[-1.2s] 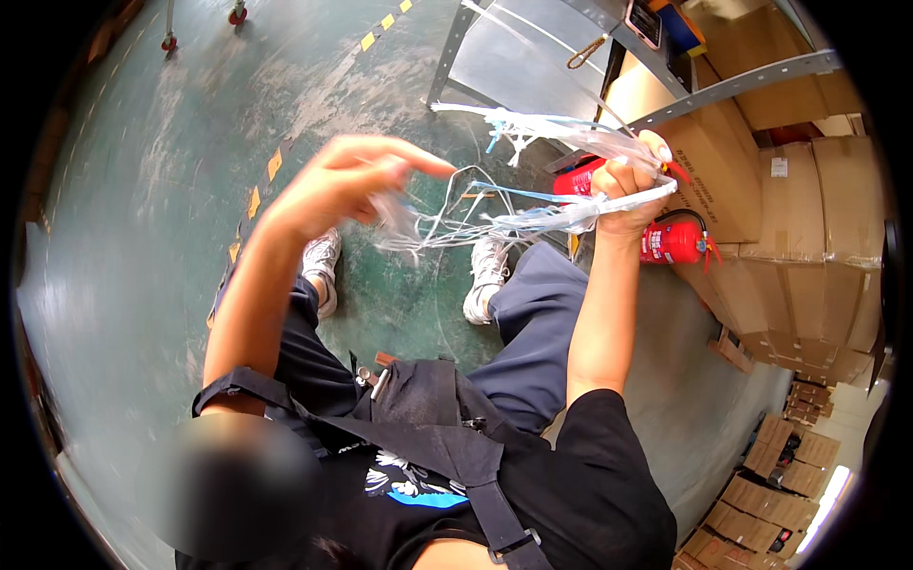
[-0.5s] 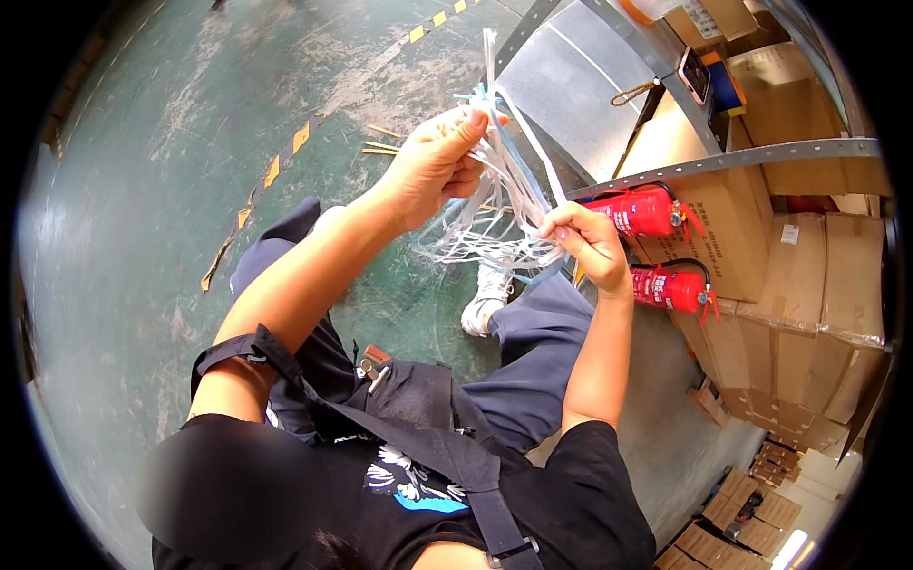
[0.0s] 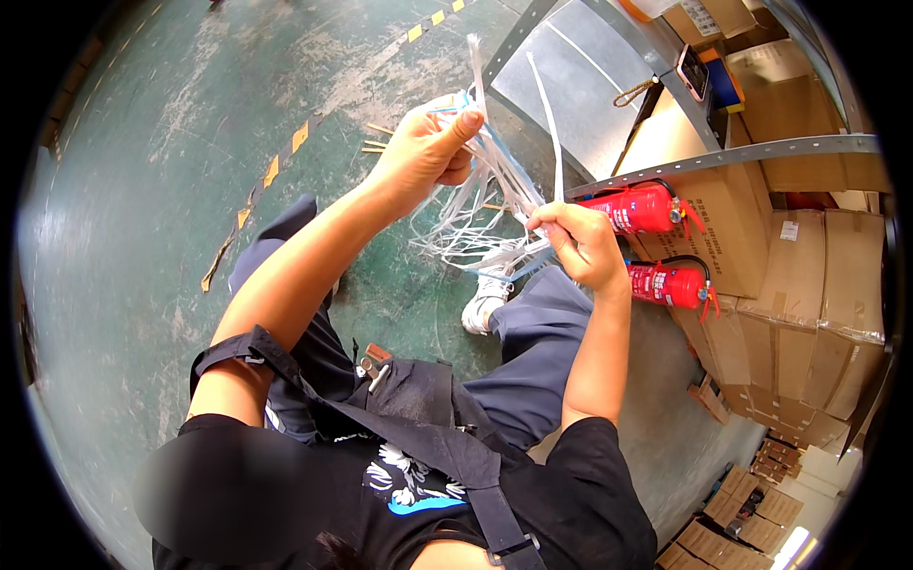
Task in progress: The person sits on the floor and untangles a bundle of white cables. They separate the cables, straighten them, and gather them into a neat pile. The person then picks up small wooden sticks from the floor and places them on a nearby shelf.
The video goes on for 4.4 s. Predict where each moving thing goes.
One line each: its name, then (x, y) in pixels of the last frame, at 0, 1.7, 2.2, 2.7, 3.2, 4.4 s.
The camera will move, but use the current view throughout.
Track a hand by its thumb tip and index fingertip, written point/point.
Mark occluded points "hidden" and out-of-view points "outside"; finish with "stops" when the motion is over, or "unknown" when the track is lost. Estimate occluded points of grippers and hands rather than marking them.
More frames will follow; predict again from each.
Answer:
bundle of white and blue plastic strips: (492, 178) (457, 198) (597, 232) (644, 124) (508, 92) (454, 94)
left hand: (474, 103)/(486, 127) (446, 101)/(455, 123) outside (291, 13)/(231, 2) (440, 54)/(407, 105) (370, 1)/(358, 48)
right hand: (551, 224)/(539, 222) (495, 173)/(485, 140) (594, 144)/(568, 152) (670, 130)/(659, 159) (561, 127)/(541, 108) (567, 189)/(508, 113)

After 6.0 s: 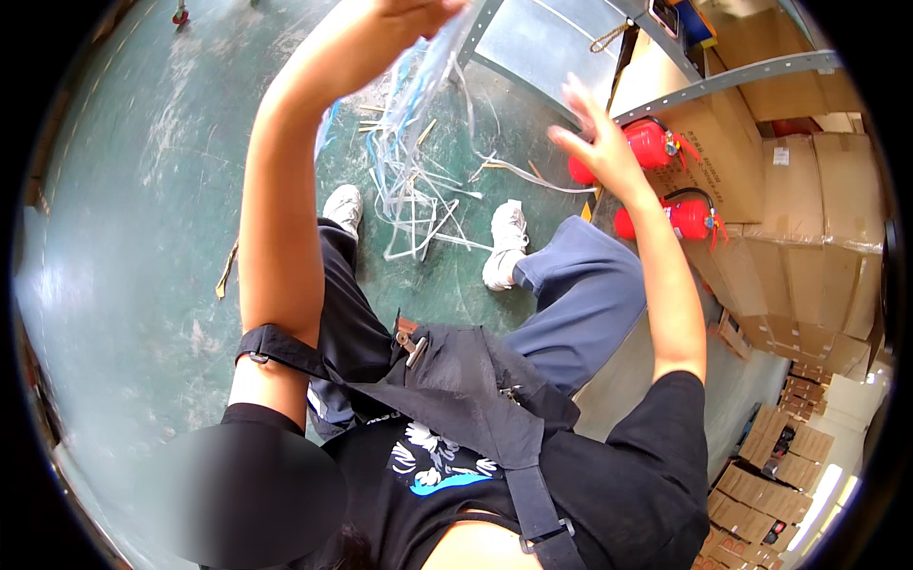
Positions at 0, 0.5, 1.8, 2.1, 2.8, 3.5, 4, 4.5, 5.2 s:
bundle of white and blue plastic strips: (407, 100) (566, 151) (534, 116) (494, 129) (483, 100) (492, 117) (513, 100) (499, 121) (551, 72)
left hand: (434, 10)/(434, 25) outside (569, 87)/(566, 36) (575, 81)/(564, 97) (532, 82)/(514, 78) (538, 102)/(531, 106) (559, 104)/(543, 122) (508, 141)/(509, 129) (480, 103)/(471, 113)
right hand: (555, 134)/(572, 82) (603, 65)/(582, 58) outside outside (596, 88)/(600, 89) (582, 91)/(551, 67) (663, 39)/outside (520, 139)/(519, 66) (734, 90)/outside

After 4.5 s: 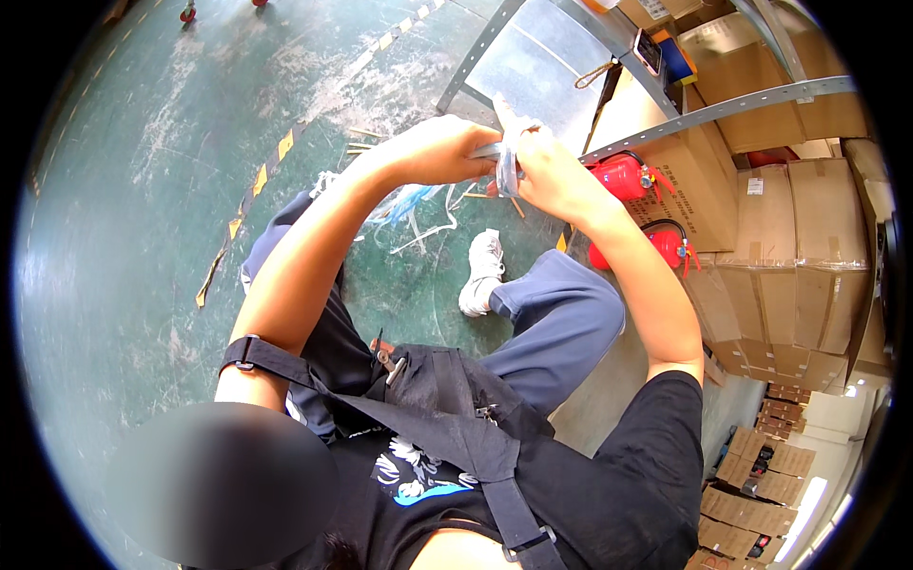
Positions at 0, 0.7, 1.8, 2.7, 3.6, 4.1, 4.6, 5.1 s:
bundle of white and blue plastic strips: (485, 154) (536, 112) (535, 89) (492, 125) (456, 180) (460, 172) (478, 155) (481, 153)
left hand: (492, 172)/(493, 161) (469, 136)/(459, 145) (494, 98)/(505, 113) (489, 149)/(505, 131) (480, 112)/(468, 121) (479, 107)/(457, 130) (474, 130)/(507, 131) (480, 150)/(487, 140)
right hand: (503, 171)/(507, 103) (698, 130)/(667, 48) (593, 75)/(571, 122) (536, 110)/(517, 109) (453, 152)/(445, 129) (493, 122)/(486, 132) (504, 134)/(484, 134) (495, 148)/(494, 148)

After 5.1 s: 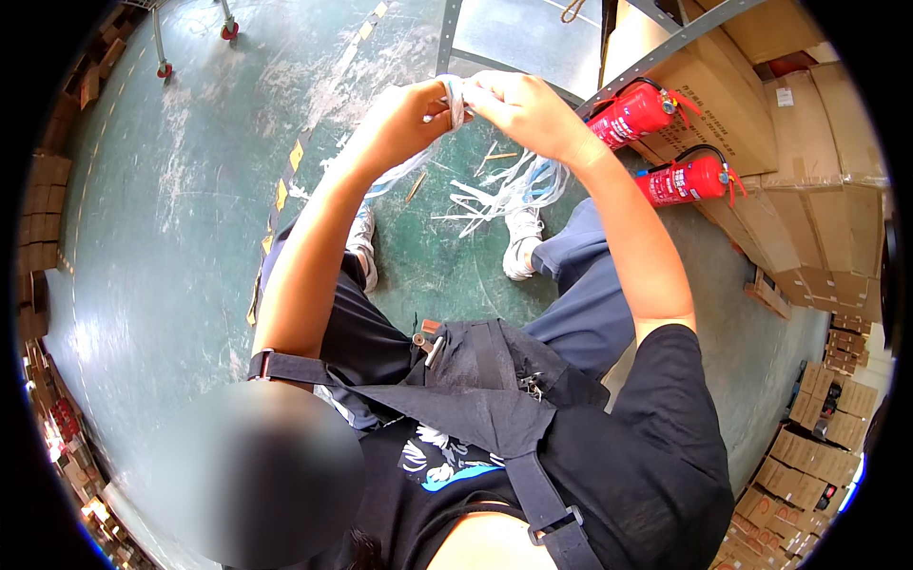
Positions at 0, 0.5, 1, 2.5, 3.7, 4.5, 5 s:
bundle of white and blue plastic strips: (459, 114) (452, 156) (450, 151) (427, 136) (404, 134) (529, 140) (527, 118)
left hand: (458, 112)/(464, 99) (458, 103)/(456, 89) (466, 80)/(464, 69) (403, 36)/(407, 46) (371, 30)/(371, 34) (382, 56)/(401, 87) (414, 65)/(435, 83)
right hand: (468, 105)/(471, 106) (458, 91)/(474, 81) (478, 61)/(481, 67) (475, 70)/(443, 91) (417, 145)/(413, 170) (556, 143)/(547, 144) (531, 131)/(528, 133)

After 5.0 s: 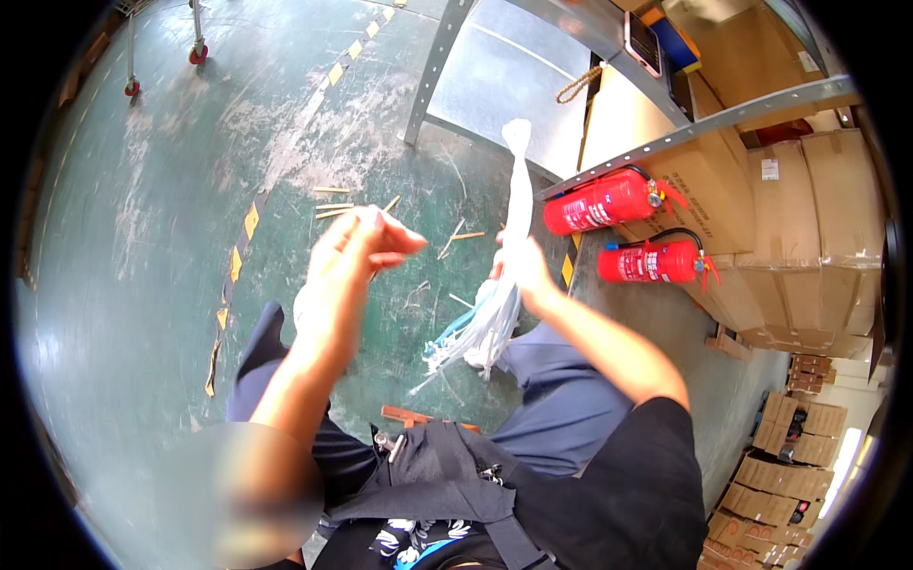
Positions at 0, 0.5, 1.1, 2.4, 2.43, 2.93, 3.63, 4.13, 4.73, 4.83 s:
bundle of white and blue plastic strips: (506, 264) (519, 165) stops
white paper scrap: hidden (470, 298) (470, 298) (470, 298) (470, 298) (470, 298) (456, 300) (373, 258) (383, 265) (385, 268)
left hand: (375, 213)/(400, 235) (387, 209)/(405, 214) (322, 217)/(325, 221) (260, 307)/(260, 304) (264, 296)/(264, 292) (384, 273)/(382, 269) (367, 274)/(365, 273) (377, 268)/(379, 266) (377, 275)/(371, 269) (375, 275)/(372, 270)
right hand: (505, 241)/(501, 239) (544, 114)/(579, 100) (535, 219)/(539, 209) outside outside (504, 387)/(475, 365) (461, 297)/(466, 292) (477, 233)/(483, 227) (510, 240)/(515, 237) (502, 237)/(506, 235)

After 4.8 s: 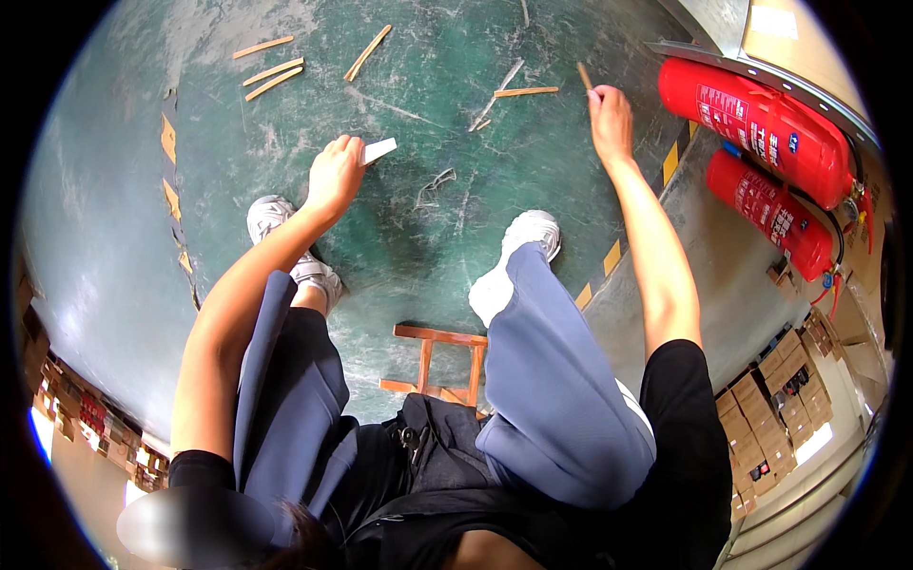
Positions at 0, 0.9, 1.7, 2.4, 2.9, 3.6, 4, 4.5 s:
white paper scrap: (378, 150) (329, 133) (317, 137) (250, 152) (237, 151) (212, 176) (208, 177) (208, 170)
small wooden stick: (364, 158) (349, 142) (353, 148) (304, 162) (300, 152) (279, 156) (275, 156) hidden
small wooden stick: (586, 80) (529, 82) (482, 84) hidden hidden hidden hidden hidden
small wooden stick: (526, 91) (516, 89) (477, 91) hidden hidden hidden hidden hidden
small wooden stick: (368, 51) (368, 51) (368, 51) (370, 63) (350, 46) hidden hidden hidden
small wooden stick: (262, 47) (262, 47) (262, 47) (262, 47) (262, 47) (268, 44) (275, 60) (236, 140)
small wooden stick: (272, 71) (272, 71) (272, 71) (272, 71) (272, 71) (272, 71) (267, 67) (227, 147)
small wooden stick: (274, 83) (274, 83) (274, 83) (274, 83) (274, 83) (274, 83) (268, 70) (228, 150)
left hand: (365, 159)/(358, 152) (357, 143)/(366, 144) (357, 145)/(367, 141) (287, 134)/(299, 142) (276, 128)/(287, 130) (235, 148)/(251, 149) (231, 148)/(249, 146) (236, 127)/(261, 124)
right hand: (589, 97)/(596, 94) (533, 94)/(545, 84) (486, 101)/(493, 104) (390, 57)/(380, 45) (365, 57)/(369, 50) (291, 86)/(275, 35) (293, 69)/(282, 52) (246, 147)/(245, 130)

